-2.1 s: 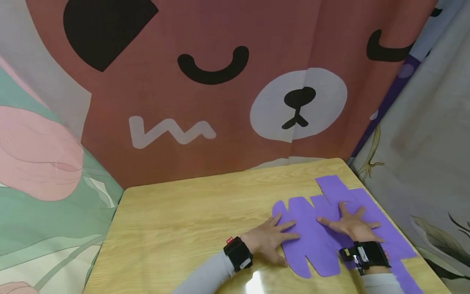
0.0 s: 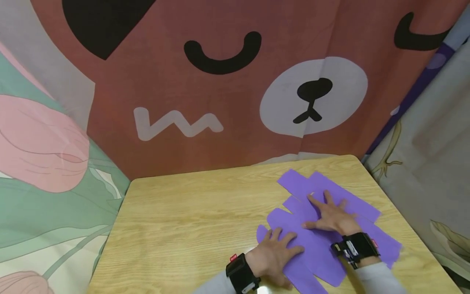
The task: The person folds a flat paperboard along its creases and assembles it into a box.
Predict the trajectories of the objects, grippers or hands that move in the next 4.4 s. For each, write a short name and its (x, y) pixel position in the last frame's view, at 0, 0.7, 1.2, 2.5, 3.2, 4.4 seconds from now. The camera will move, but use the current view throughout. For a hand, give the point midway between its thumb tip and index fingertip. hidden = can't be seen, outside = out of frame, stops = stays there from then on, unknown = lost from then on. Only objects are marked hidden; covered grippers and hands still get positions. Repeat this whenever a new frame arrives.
purple paperboard box blank: (323, 233) (312, 231) (302, 231) (270, 228) (262, 223) (259, 225)
left hand: (303, 270) (307, 269) (305, 273) (290, 269) (274, 240) (273, 245)
right hand: (309, 210) (294, 214) (287, 215) (272, 204) (261, 188) (260, 178)

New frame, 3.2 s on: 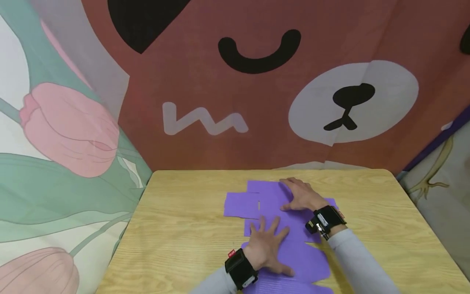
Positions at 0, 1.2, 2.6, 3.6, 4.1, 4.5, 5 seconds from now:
right hand: (282, 194) (282, 184) (283, 193) (283, 206) (280, 210) (281, 212) (280, 215)

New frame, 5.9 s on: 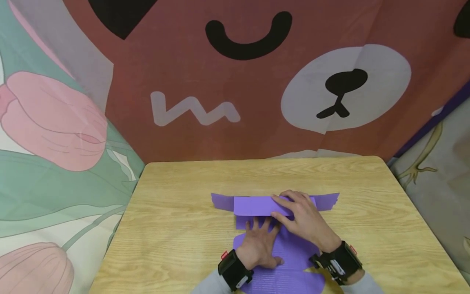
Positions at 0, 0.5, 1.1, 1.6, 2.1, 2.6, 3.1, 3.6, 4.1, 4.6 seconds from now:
left hand: (286, 243) (283, 249) (253, 212) (252, 211) (252, 211) (253, 212) (253, 212) (252, 213) stops
right hand: (274, 206) (274, 206) (274, 206) (274, 206) (275, 206) (274, 206) (273, 206) (263, 205) (254, 207) (254, 207)

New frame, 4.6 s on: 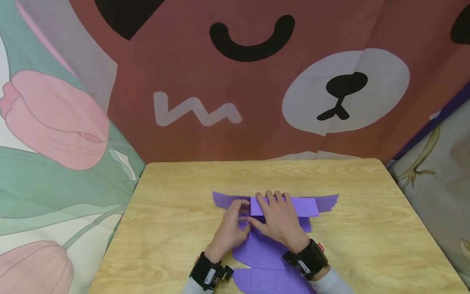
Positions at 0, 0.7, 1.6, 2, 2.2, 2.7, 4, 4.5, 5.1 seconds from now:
left hand: (250, 215) (239, 212) (242, 217) (245, 217) (247, 218) (250, 218) (252, 220) (254, 221) (241, 206)

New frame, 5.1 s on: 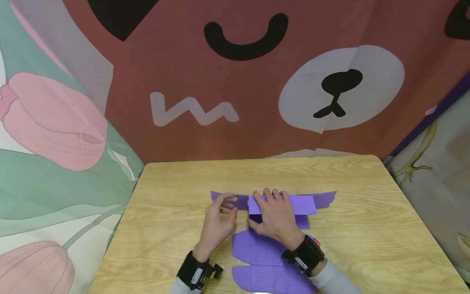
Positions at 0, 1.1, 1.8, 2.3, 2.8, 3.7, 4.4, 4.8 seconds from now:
left hand: (238, 204) (223, 212) (241, 224) (247, 226) (254, 228) (257, 226) (259, 221) (258, 218)

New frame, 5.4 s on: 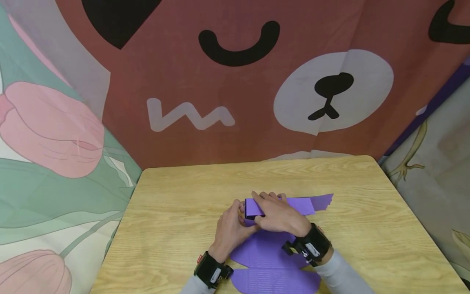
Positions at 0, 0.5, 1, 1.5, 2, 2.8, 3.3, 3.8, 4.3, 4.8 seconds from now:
left hand: (255, 219) (257, 210) (257, 210) (254, 210) (250, 210) (249, 210) (252, 208) (272, 208) stops
right hand: (255, 205) (264, 206) (265, 208) (264, 208) (264, 208) (264, 208) (264, 208) (275, 207) (295, 218) (293, 216)

